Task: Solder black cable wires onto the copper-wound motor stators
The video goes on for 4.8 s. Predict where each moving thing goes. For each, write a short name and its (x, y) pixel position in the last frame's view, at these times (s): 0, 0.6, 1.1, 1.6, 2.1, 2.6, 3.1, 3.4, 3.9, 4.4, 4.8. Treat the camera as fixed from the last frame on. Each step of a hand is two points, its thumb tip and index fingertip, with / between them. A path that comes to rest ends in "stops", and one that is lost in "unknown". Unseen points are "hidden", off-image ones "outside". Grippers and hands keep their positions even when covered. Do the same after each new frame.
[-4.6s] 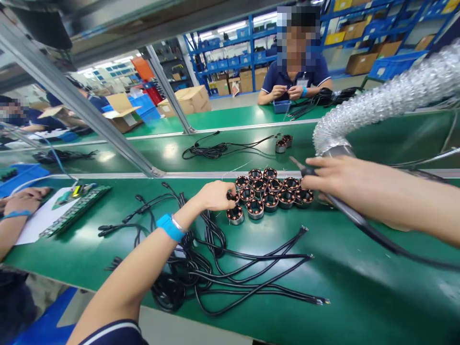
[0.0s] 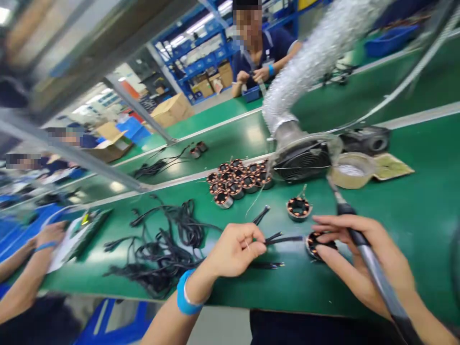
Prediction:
soldering iron: hidden (370, 251) (350, 244) (328, 259) (342, 243) (342, 247) (345, 240) (345, 238) (383, 258) (392, 265) (387, 263)
black cable: (241, 245) (233, 238) (231, 247) (232, 246) (224, 250) (223, 243) (225, 245) (224, 248) (226, 252) stops
thin solder wire: (257, 195) (244, 142) (239, 136) (245, 134) (224, 149) (231, 143) (233, 145) (241, 142) (238, 146) (229, 150) (232, 150)
left hand: (268, 245)/(261, 250) (290, 243)/(292, 255) (303, 233)/(300, 247) (294, 221)/(290, 231) (299, 236)/(292, 240) (301, 227)/(291, 237) (297, 224)/(289, 234) (298, 231)/(292, 239) (292, 231)/(287, 238) stops

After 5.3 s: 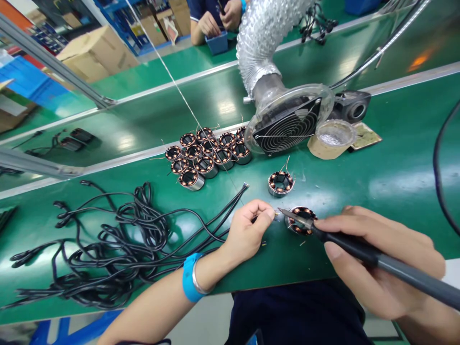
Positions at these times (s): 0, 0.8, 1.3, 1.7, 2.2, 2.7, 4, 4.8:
soldering iron: (374, 257) (372, 267) (373, 250) (330, 243) (338, 232) (388, 245) (411, 279) (407, 262)
black cable: (198, 249) (198, 248) (198, 248) (195, 251) (197, 254) (197, 257) stops
thin solder wire: (190, 110) (192, 113) (192, 113) (202, 106) (188, 111) (186, 108) (186, 115) (184, 114)
left hand: (274, 210)/(271, 220) (274, 211)/(271, 221) (276, 211)/(271, 223) (283, 218)/(275, 227) (281, 215)/(273, 227) (279, 217)/(272, 229) stops
right hand: (331, 240)/(320, 229) (336, 243)/(322, 234) (329, 229)/(321, 211) (291, 217)/(277, 215) (298, 215)/(294, 202) (340, 229)/(329, 206) (366, 258)/(348, 248) (357, 242)/(348, 225)

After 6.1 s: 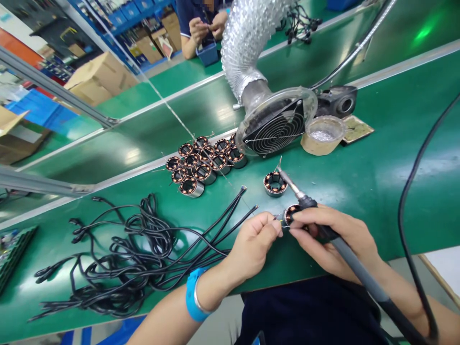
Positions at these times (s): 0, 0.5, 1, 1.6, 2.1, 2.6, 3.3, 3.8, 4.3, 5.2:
soldering iron: (338, 244) (340, 244) (398, 256) (390, 273) (403, 276) (397, 236) (326, 238) (321, 239) (312, 230) (353, 230)
copper-wound motor stator: (295, 218) (294, 213) (297, 215) (297, 215) (297, 215) (297, 215) (295, 214) (292, 215) (298, 226) (310, 245)
black cable: (199, 264) (202, 262) (202, 262) (203, 262) (204, 263) (202, 263) (204, 256) (202, 251) (200, 253) (223, 255)
thin solder wire: (183, 125) (185, 128) (185, 125) (187, 126) (188, 126) (186, 125) (186, 119) (190, 122) (200, 118) (194, 113)
left hand: (286, 218)/(276, 235) (281, 212)/(276, 232) (278, 213)/(277, 231) (278, 214)/(278, 232) (278, 214)/(277, 232) (278, 213)/(279, 232) (290, 220)/(278, 226) (286, 218)/(276, 224) (280, 224)/(277, 227) (260, 190)/(265, 180)
right hand: (298, 227)/(297, 219) (307, 221)/(298, 212) (357, 242)/(343, 234) (350, 252)/(331, 245) (365, 258)/(346, 245) (355, 215)/(347, 205) (293, 220)/(287, 217) (293, 225)/(284, 223) (286, 216)/(274, 213) (314, 230)/(316, 217)

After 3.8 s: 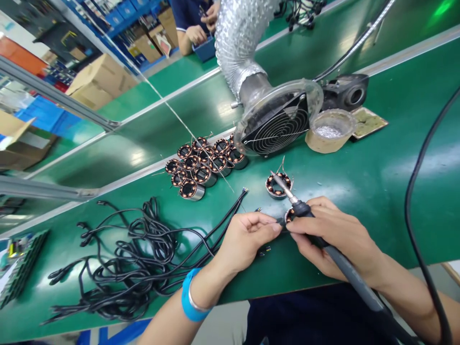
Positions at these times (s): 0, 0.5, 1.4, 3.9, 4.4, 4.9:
soldering iron: (329, 249) (318, 240) (366, 241) hidden hidden (367, 211)
copper-wound motor stator: (296, 220) (303, 231) (317, 253) stops
black cable: (201, 263) (200, 265) (226, 264) (215, 243) stops
black cable: hidden hidden hidden (194, 269) hidden (224, 229)
thin solder wire: (183, 125) (195, 119) (189, 114) (197, 184) (35, 166) (222, 177)
left hand: (290, 226)/(280, 230) (284, 231)/(280, 233) (262, 193)/(267, 181) (183, 259)/(194, 260) unknown
right hand: (298, 231)/(288, 231) (290, 223)/(276, 221) (320, 237)/(323, 225) unknown

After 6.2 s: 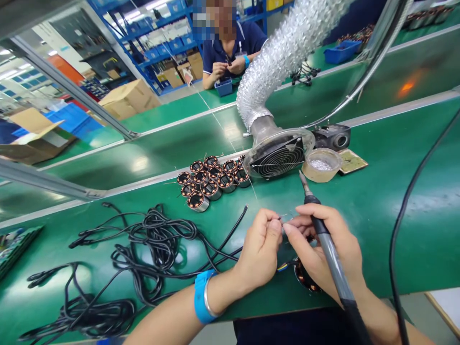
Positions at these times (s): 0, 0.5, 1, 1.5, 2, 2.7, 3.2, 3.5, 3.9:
soldering iron: (326, 241) (305, 248) (321, 234) (354, 226) (363, 230) (353, 237) (356, 243) stops
copper-wound motor stator: (305, 233) (294, 235) (300, 229) stops
black cable: (205, 269) (200, 268) (181, 271) (186, 268) (188, 266) stops
thin solder wire: (221, 129) (221, 134) (219, 136) (213, 138) (213, 144) (215, 146) stops
left hand: (281, 218)/(279, 227) (278, 223)/(278, 235) (281, 224)/(276, 236) (279, 215)/(273, 225) stops
right hand: (289, 224)/(296, 210) (282, 231)/(273, 222) (290, 223)/(282, 210) (327, 221)/(328, 193) (328, 224)/(323, 215) (323, 231)/(313, 220) (331, 235)/(317, 224) stops

